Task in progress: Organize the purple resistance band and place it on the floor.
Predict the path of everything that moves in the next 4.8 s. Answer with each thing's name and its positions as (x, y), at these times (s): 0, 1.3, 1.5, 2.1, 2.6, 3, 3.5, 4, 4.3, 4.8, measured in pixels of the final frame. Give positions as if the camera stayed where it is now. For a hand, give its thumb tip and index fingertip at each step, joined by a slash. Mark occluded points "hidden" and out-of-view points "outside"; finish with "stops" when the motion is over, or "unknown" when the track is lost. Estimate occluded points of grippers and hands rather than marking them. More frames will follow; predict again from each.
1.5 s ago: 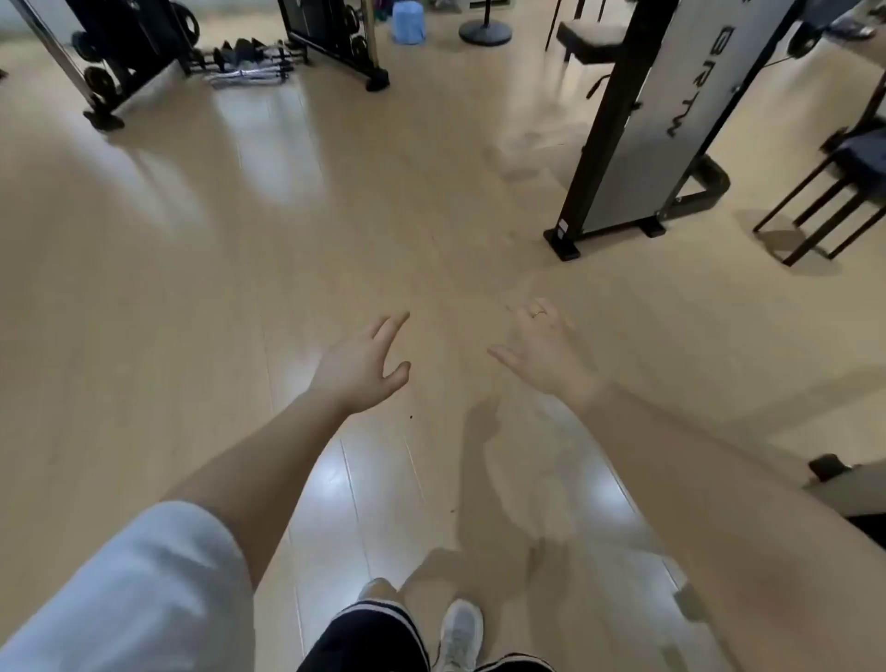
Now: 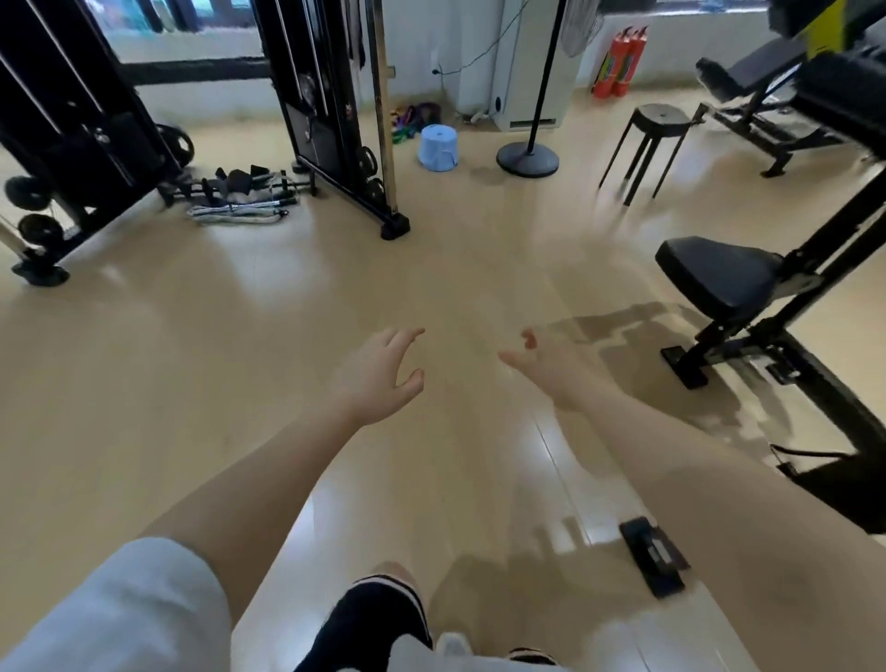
purple resistance band: (406, 122) (406, 122) (406, 122) (406, 122) (406, 122) (406, 122) (406, 122) (406, 122) (402, 112) (395, 68)
left hand: (423, 369)/(419, 331) (468, 34)/(462, 24) (455, 32)/(447, 25) (449, 12)/(442, 9) (384, 11)/(377, 8) (365, 12)/(362, 13) (382, 52)/(379, 54) (387, 118)/(385, 120) (386, 117)/(385, 117) (393, 62)/(391, 58)
right hand: (498, 350)/(522, 333) (492, 38)/(499, 44) (480, 32)/(485, 38) (464, 8)/(469, 17) (402, 23)/(405, 30) (384, 22)/(386, 27) (403, 61)/(405, 67) (404, 128)/(405, 130) (399, 122)/(400, 119) (395, 63)/(395, 58)

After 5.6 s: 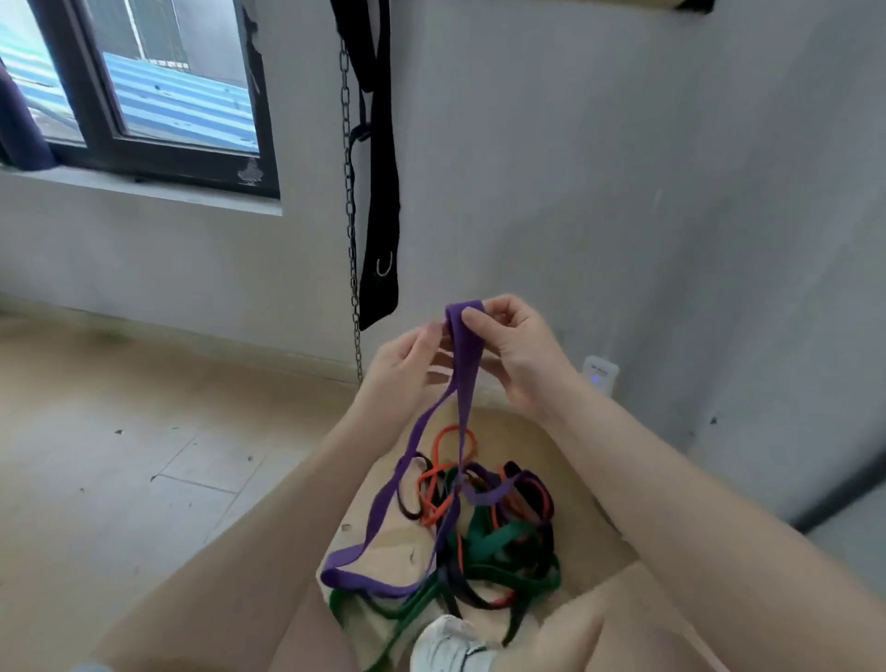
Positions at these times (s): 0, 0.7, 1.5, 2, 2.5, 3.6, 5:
purple resistance band: (440, 443) (514, 347) (494, 452) (475, 415) (460, 428) (466, 372) (468, 439)
left hand: (441, 326)/(469, 331) (520, 270)/(534, 253) (473, 403)/(470, 397) (469, 374)/(471, 364) (436, 357)/(447, 362) (485, 228)/(487, 223) (461, 373)/(453, 364)
right hand: (456, 315)/(468, 315) (533, 306)/(514, 303) (481, 370)/(488, 379) (482, 412)/(467, 409) (467, 418)/(460, 412) (475, 347)/(486, 313) (474, 427)/(473, 412)

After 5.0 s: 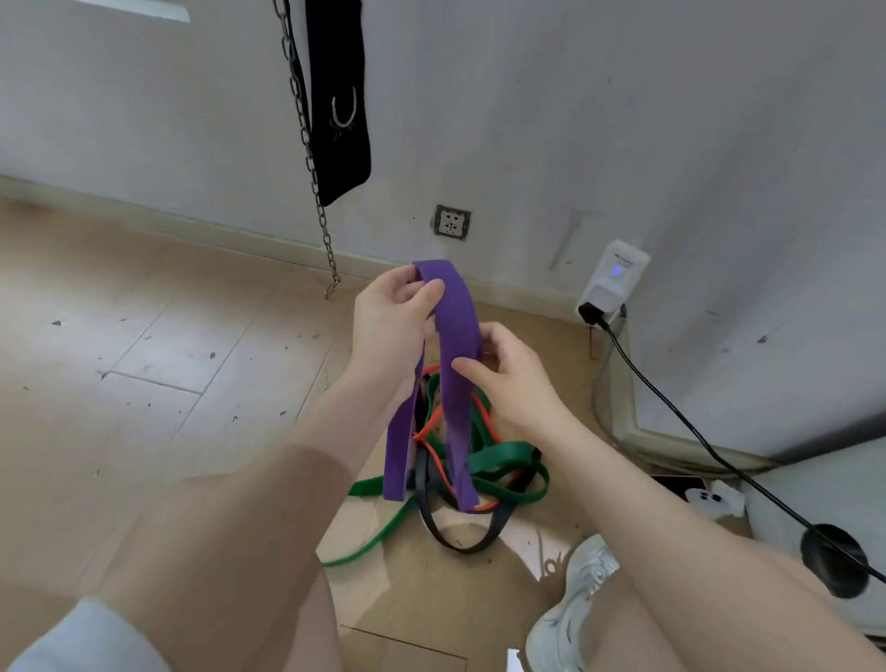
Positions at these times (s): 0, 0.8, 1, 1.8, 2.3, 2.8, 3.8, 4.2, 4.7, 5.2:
purple resistance band: (446, 367) (465, 406) (444, 397) (438, 418) (462, 411) (450, 380) (447, 383) (453, 396) (465, 410) (499, 339)
left hand: (437, 281)/(427, 266) (453, 326)/(455, 318) (420, 324)/(434, 317) (438, 336)/(440, 334) (465, 367)/(470, 338) (449, 341)/(440, 309) (413, 325)/(413, 308) (438, 359)/(434, 318) (454, 370)/(489, 335) (506, 341)/(503, 284)
right hand: (454, 355)/(454, 334) (492, 331)/(456, 358) (457, 365)/(461, 346) (428, 400)/(440, 360) (466, 348)/(455, 358) (491, 323)/(495, 338) (482, 347)/(470, 348) (529, 309)/(516, 305) (456, 369)/(481, 322) (541, 223)/(539, 162)

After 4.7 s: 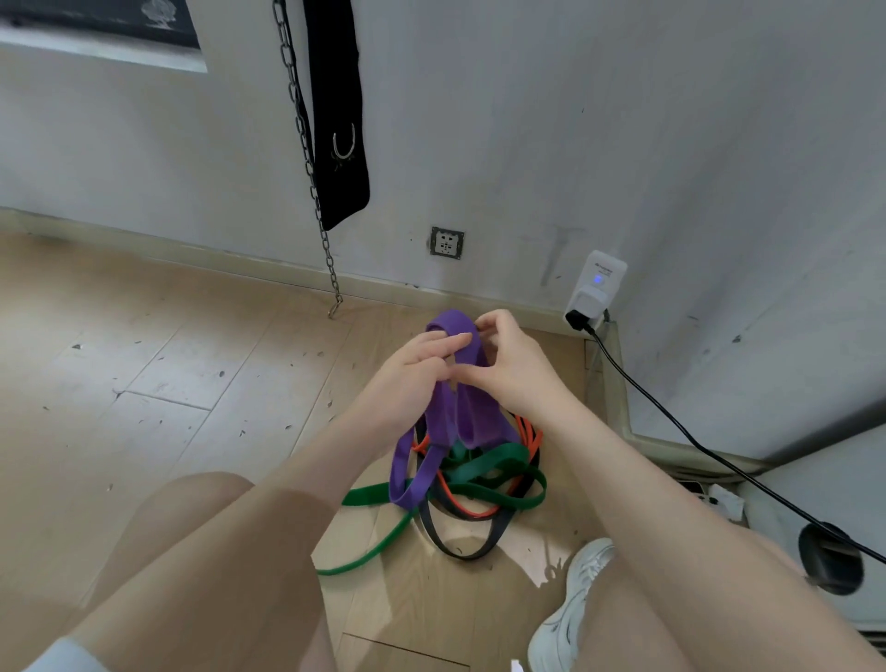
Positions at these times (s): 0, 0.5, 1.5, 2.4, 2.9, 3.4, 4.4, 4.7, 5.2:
purple resistance band: (453, 402) (478, 332) (486, 233) (482, 309) (508, 322) (490, 208) (517, 375) (500, 370) (497, 385)
left hand: (442, 364)/(473, 333) (487, 335)/(483, 286) (551, 114)/(559, 62) (519, 189)/(501, 142) (499, 342)/(481, 311) (538, 64)/(538, 21) (504, 309)/(488, 260) (539, 252)/(551, 217) (516, 278)/(503, 257)
right hand: (444, 364)/(466, 323) (505, 227)/(502, 177) (557, 198)/(612, 65) (505, 193)/(526, 150) (591, 162)/(615, 147) (634, 219)/(648, 175) (580, 212)/(615, 205) (549, 316)/(571, 266) (516, 278)/(552, 258)

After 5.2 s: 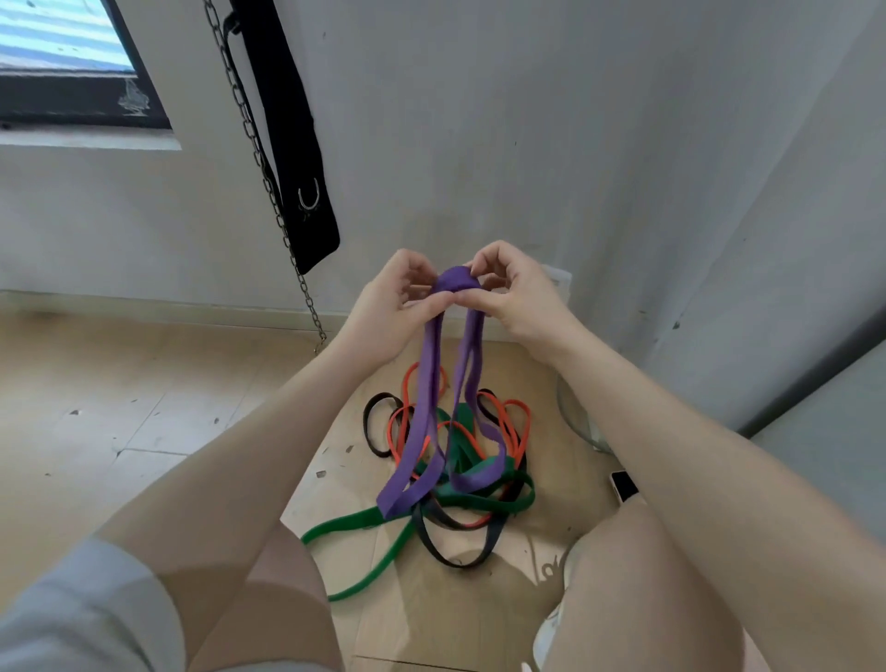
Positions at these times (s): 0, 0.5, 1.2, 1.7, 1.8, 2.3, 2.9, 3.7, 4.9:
purple resistance band: (446, 388) (429, 394) (441, 378) (434, 281) (422, 294) (421, 356) (421, 360) (421, 354) (417, 346)
left hand: (450, 296)/(438, 280) (448, 320)/(436, 276) (457, 248)/(420, 219) (356, 271)/(339, 281) (352, 291)/(338, 302) (342, 358)/(312, 362) (402, 356)/(407, 350) (406, 353)/(409, 338) (377, 353)/(383, 335)
right hand: (450, 296)/(474, 276) (449, 274)/(457, 256) (403, 373)/(450, 322) (441, 281)/(439, 274) (426, 292)/(424, 287) (396, 353)/(394, 350) (466, 374)/(479, 346) (480, 343)/(477, 344) (459, 348)/(456, 343)

